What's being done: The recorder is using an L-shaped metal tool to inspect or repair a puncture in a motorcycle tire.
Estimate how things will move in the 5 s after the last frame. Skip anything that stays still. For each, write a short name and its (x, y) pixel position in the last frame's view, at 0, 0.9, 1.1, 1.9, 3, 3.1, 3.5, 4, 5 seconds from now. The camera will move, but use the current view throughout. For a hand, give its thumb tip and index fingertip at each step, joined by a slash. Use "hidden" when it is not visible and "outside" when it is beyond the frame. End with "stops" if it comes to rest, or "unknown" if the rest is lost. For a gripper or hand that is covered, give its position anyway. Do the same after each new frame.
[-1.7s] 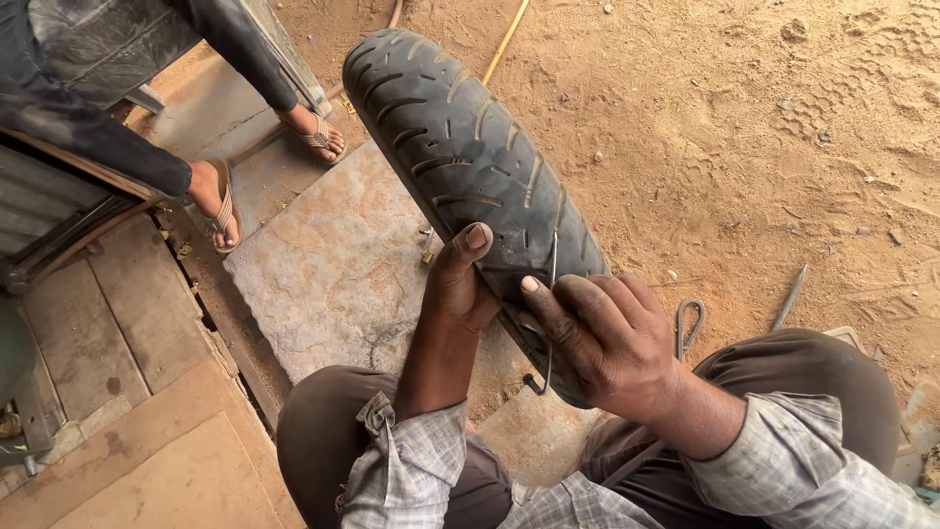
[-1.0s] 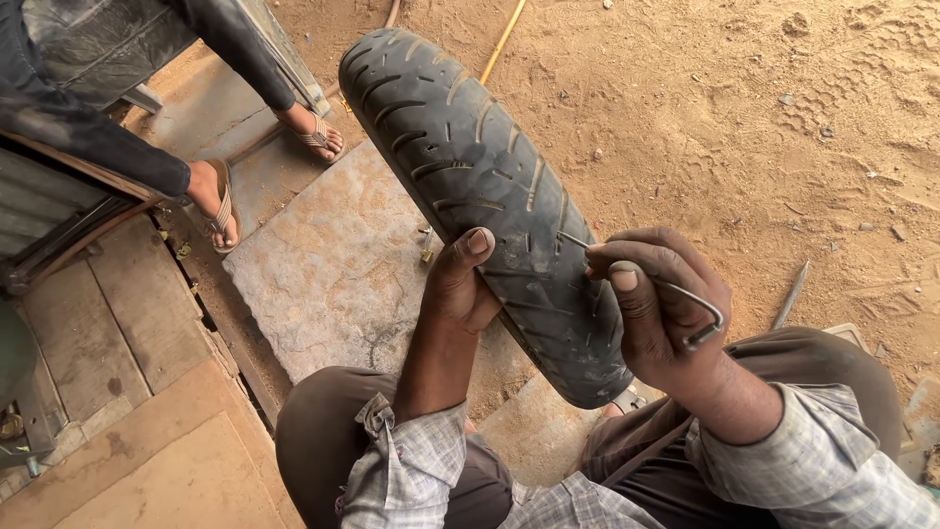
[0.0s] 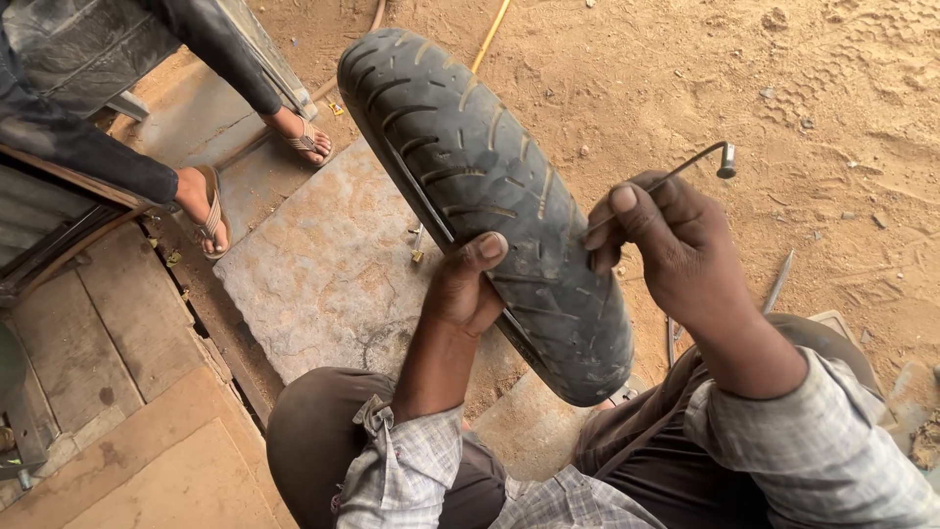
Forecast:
black motorcycle tire: (492, 209) (482, 187) (496, 232) (476, 225) (461, 193) (458, 192) (472, 216) (475, 238) (481, 231)
L-shaped metal pick tool: (664, 179) (614, 191) (616, 197) (622, 276) (616, 237) (620, 239) (629, 244) (666, 215) (631, 234)
left hand: (497, 244)/(523, 198) (459, 207)/(472, 186) (423, 193)/(447, 163) (396, 184)/(404, 141) (463, 205)/(457, 165) (460, 202)/(456, 162) (426, 189)/(438, 163) (375, 175)/(411, 147) (412, 189)/(432, 162)
right hand: (622, 196)/(604, 217) (584, 194)/(552, 209) (587, 194)/(543, 201) (582, 314)/(563, 280) (571, 230)/(553, 223) (573, 228)/(548, 231) (586, 231)/(557, 231) (629, 207)/(600, 181) (586, 247)/(569, 230)

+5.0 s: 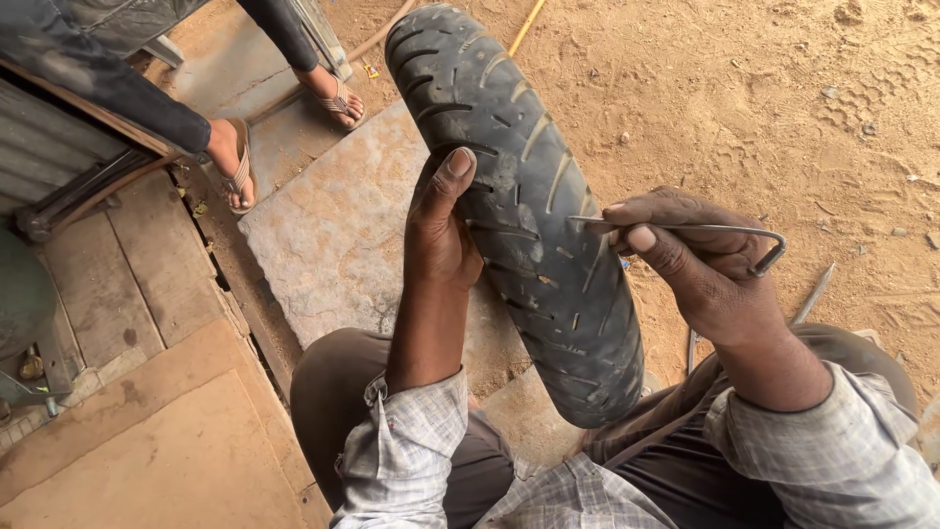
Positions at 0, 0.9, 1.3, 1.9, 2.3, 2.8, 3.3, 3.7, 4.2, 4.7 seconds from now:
L-shaped metal pick tool: (687, 226) (696, 225) (694, 250) (673, 256) (665, 285) (752, 206) (797, 158) (749, 188) (719, 237) (696, 237)
left hand: (456, 157)/(476, 131) (461, 159)/(483, 136) (491, 164)/(500, 132) (488, 163)/(497, 135) (484, 157)/(494, 125) (490, 161)/(495, 126) (475, 158)/(491, 132) stops
right hand: (635, 235)/(619, 215) (647, 235)/(628, 219) (627, 250)/(618, 241) (622, 248)/(608, 234) (605, 261)/(599, 228) (717, 205)/(668, 206) (787, 165)/(728, 201) (726, 190)/(704, 161) (710, 242)/(677, 218) (692, 241)/(652, 222)

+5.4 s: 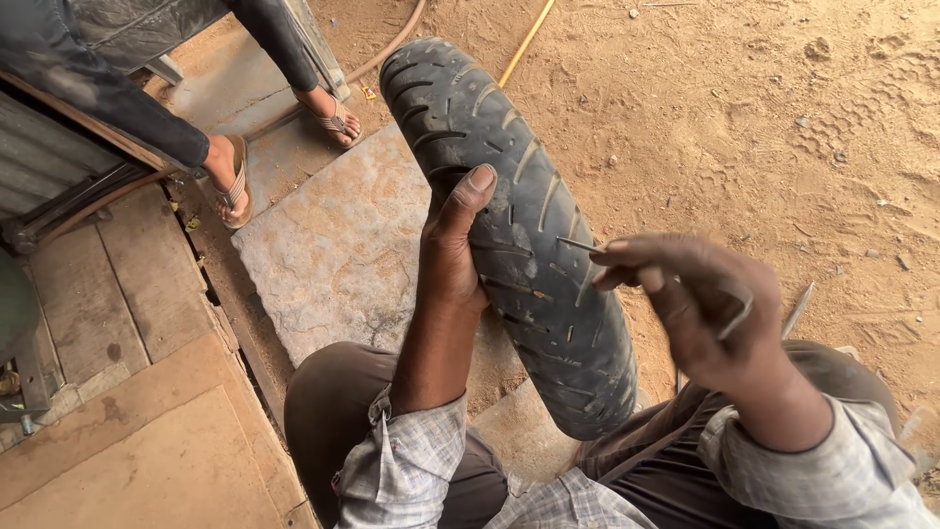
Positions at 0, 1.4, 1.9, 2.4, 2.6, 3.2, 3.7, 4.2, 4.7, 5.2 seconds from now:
black motorcycle tire: (517, 234) (504, 233) (511, 210) (517, 203) (516, 202) (517, 178) (513, 200) (497, 196) stops
L-shaped metal pick tool: (664, 270) (639, 314) (633, 276) (681, 259) (679, 268) (718, 244) (749, 224) (721, 245) (711, 250) (696, 285)
left hand: (478, 173)/(482, 138) (448, 162)/(467, 137) (498, 180)/(511, 152) (489, 174)/(506, 150) (485, 170)/(505, 149) (492, 196)/(512, 153) (491, 187)/(506, 143) (391, 95)/(418, 72) (385, 86)/(456, 70) (388, 96)/(450, 73)
right hand: (651, 277)/(622, 254) (611, 321)/(597, 297) (608, 277)/(595, 249) (675, 261)/(643, 252) (668, 270)/(636, 260) (684, 235)/(664, 226) (747, 220)/(720, 201) (702, 242)/(677, 237) (697, 250)/(664, 247) (671, 290)/(643, 275)

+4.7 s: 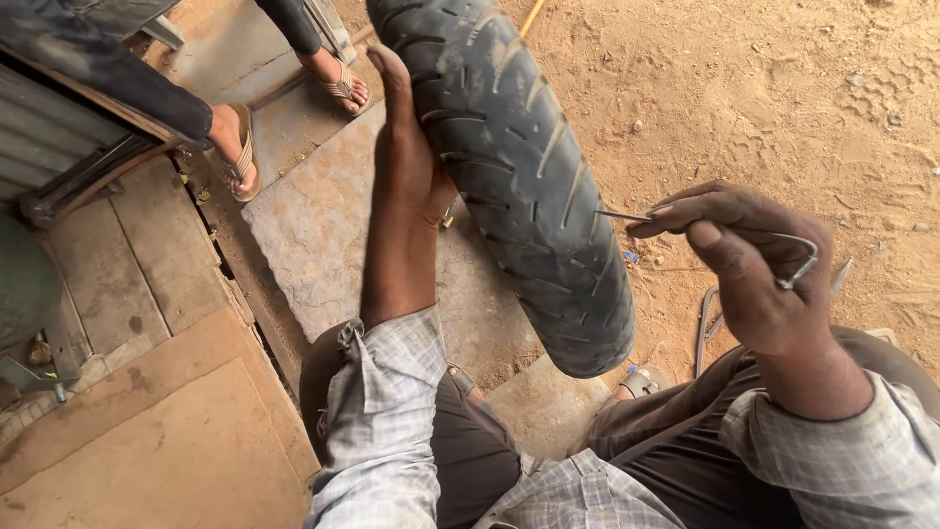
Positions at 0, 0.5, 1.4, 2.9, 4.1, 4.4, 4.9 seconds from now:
black motorcycle tire: (508, 172) (506, 170) (510, 174) (505, 206) (499, 171) (507, 194) (484, 200)
L-shaped metal pick tool: (720, 228) (702, 265) (694, 281) (738, 204) (700, 197) (714, 193) (714, 235)
left hand: (375, 52)/(455, 36) (380, 63)/(449, 39) (385, 62)/(443, 34) (383, 56)/(428, 27) (438, 85)/(475, 62) (405, 65)/(449, 30) (373, 59)/(409, 30)
right hand: (704, 228)/(670, 224) (675, 270)/(647, 255) (672, 284)/(639, 272) (727, 200)/(697, 188) (696, 195)/(662, 187) (711, 191)/(676, 174) (710, 245)/(673, 231)

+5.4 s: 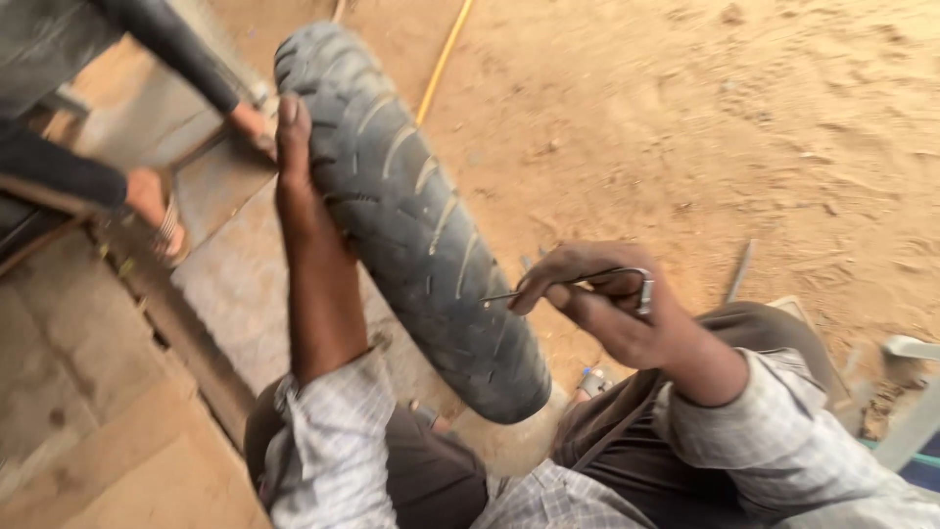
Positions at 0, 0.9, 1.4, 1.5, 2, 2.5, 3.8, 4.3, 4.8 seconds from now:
black motorcycle tire: (407, 220) (425, 193) stops
L-shaped metal pick tool: (580, 279) (598, 258) (596, 240) (597, 237) (585, 239) (589, 242) (609, 217) (592, 246) (590, 249)
left hand: (273, 106)/(323, 79) (370, 123)/(388, 101) (374, 125)/(392, 98) (375, 125)/(393, 98) (377, 123)/(394, 98) (378, 128)/(400, 108) (378, 127)/(397, 103) (372, 124)/(397, 113) (373, 122)/(397, 107)
right hand: (557, 293)/(529, 289) (587, 256)/(538, 260) (590, 247)/(564, 233) (592, 245)/(567, 230) (574, 246)/(553, 225) (579, 250)/(555, 239) (600, 218)/(574, 224) (581, 249)/(557, 239) (579, 252)/(555, 246)

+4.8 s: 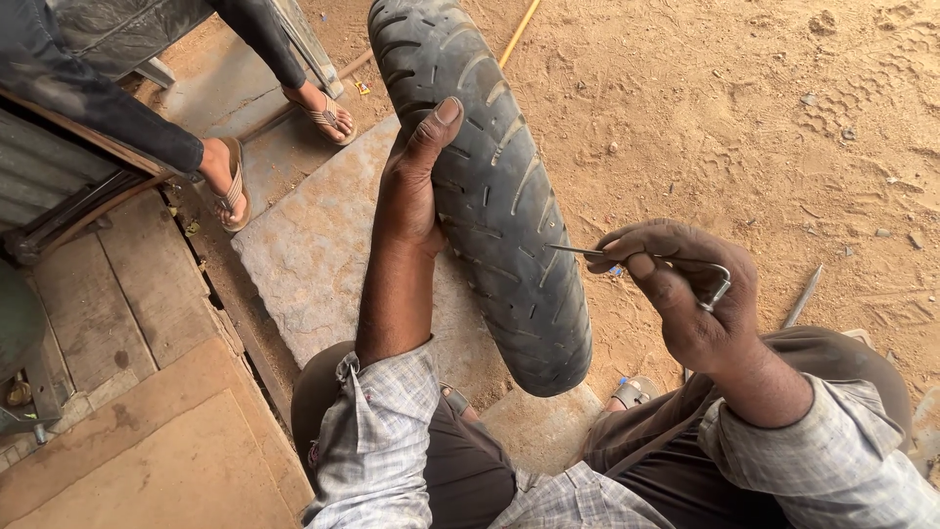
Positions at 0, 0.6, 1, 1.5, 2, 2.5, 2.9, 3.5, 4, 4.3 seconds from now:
black motorcycle tire: (482, 188) (483, 187) (482, 189) (479, 172) (476, 158) (482, 162) stops
L-shaped metal pick tool: (654, 257) (654, 258) (650, 289) (623, 262) (634, 261) (640, 255) stops
right hand: (642, 260)/(616, 251) (644, 260)/(619, 250) (633, 284)/(616, 280) (614, 257)/(596, 248) (613, 261)/(602, 249) (620, 256)/(608, 242) stops

